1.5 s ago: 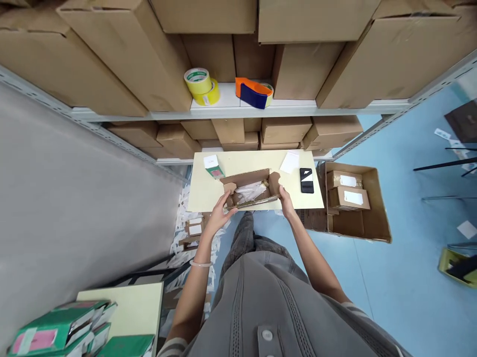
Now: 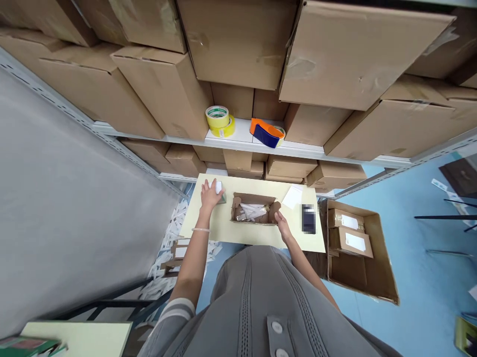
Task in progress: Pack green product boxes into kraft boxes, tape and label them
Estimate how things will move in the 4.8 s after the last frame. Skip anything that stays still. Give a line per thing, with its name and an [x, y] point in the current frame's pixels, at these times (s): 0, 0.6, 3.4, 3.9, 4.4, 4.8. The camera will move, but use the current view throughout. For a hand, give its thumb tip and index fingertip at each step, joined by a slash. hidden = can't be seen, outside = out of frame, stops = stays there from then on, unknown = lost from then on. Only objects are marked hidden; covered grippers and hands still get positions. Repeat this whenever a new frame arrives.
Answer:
green product box: [220, 192] [214, 194] [254, 211] stops
left hand: [223, 190]/[215, 180] [212, 191]/[204, 184] unknown
right hand: [274, 211]/[273, 207] [273, 211]/[273, 208] [270, 215]/[273, 213] [270, 217]/[269, 216] [269, 216]/[267, 211] [276, 210]/[275, 205]

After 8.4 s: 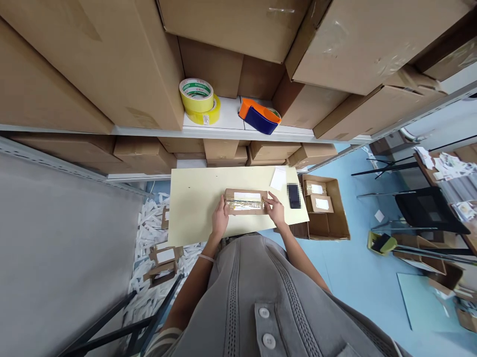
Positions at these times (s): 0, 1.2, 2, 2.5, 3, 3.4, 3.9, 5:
orange and blue tape dispenser: [260, 116] [259, 117] [263, 183] [261, 197] [260, 198] [260, 198] [250, 198] [241, 201]
left hand: [227, 205]/[222, 195] [242, 213]/[245, 196] [242, 212]/[245, 195] [247, 210]/[246, 196] [247, 195]/[249, 196] [248, 194]/[249, 195] [226, 192]/[228, 193] [224, 199]/[222, 201]
right hand: [267, 203]/[262, 198] [267, 130]/[267, 118] [275, 170]/[279, 184] [270, 183]/[278, 195] [271, 183]/[277, 196] [271, 184]/[277, 196] [261, 184]/[264, 198] [249, 186]/[252, 198]

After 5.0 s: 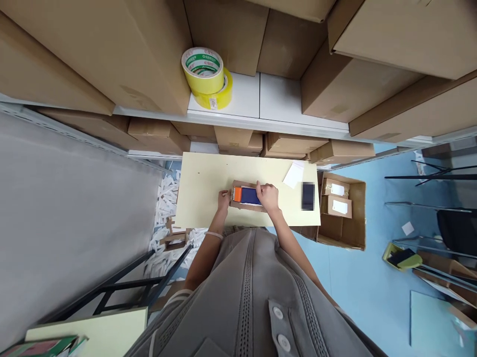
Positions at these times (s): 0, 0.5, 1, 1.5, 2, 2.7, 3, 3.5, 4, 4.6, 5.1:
small kraft cardboard box: [247, 197] [249, 197] [252, 198] [254, 198] stops
orange and blue tape dispenser: [248, 195] [250, 195] [250, 193] [278, 195] [303, 201] [291, 199] [292, 207] [290, 218] [289, 214] [314, 182] [293, 101]
left hand: [231, 191]/[229, 192] [238, 174]/[242, 178] unknown
right hand: [257, 183]/[259, 195] [259, 183]/[260, 196] [259, 181]/[262, 196] [289, 184]/[291, 200] [314, 192]/[317, 205] [296, 189]/[299, 196] [298, 200]/[298, 206] [304, 215]/[300, 222] [293, 205]/[294, 214] [334, 177]/[320, 188] [297, 119]/[300, 115]

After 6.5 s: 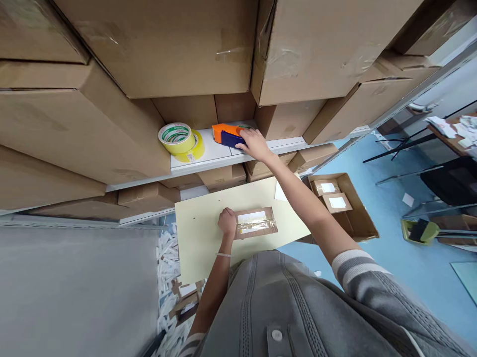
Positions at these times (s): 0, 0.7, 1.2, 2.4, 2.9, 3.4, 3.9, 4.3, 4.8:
small kraft cardboard box: [255, 222] [254, 221] [254, 221] [254, 221] [256, 221] [256, 219] [258, 222] [261, 228] [261, 230]
left hand: [227, 210]/[230, 214] [227, 209]/[230, 213] [228, 209]/[230, 213] [231, 205]/[237, 210] [234, 210]/[238, 209] unknown
right hand: [235, 144]/[237, 136] [234, 145]/[236, 137] [260, 166]/[260, 157] [271, 203]/[265, 204] [270, 201]/[266, 201] [276, 203]/[271, 199] [275, 208]/[271, 212] [279, 211]/[277, 224] [282, 213]/[279, 223]

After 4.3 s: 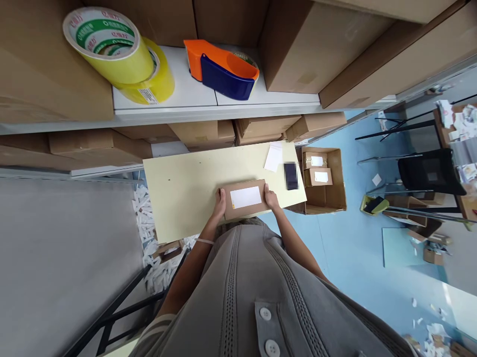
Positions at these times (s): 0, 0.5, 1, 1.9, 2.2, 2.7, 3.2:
right hand: [266, 184]/[261, 195] [269, 185]/[263, 194] [266, 188]/[263, 192] [268, 187]/[262, 195] [268, 187]/[263, 195] [268, 187]/[262, 194] [276, 177]/[268, 186]

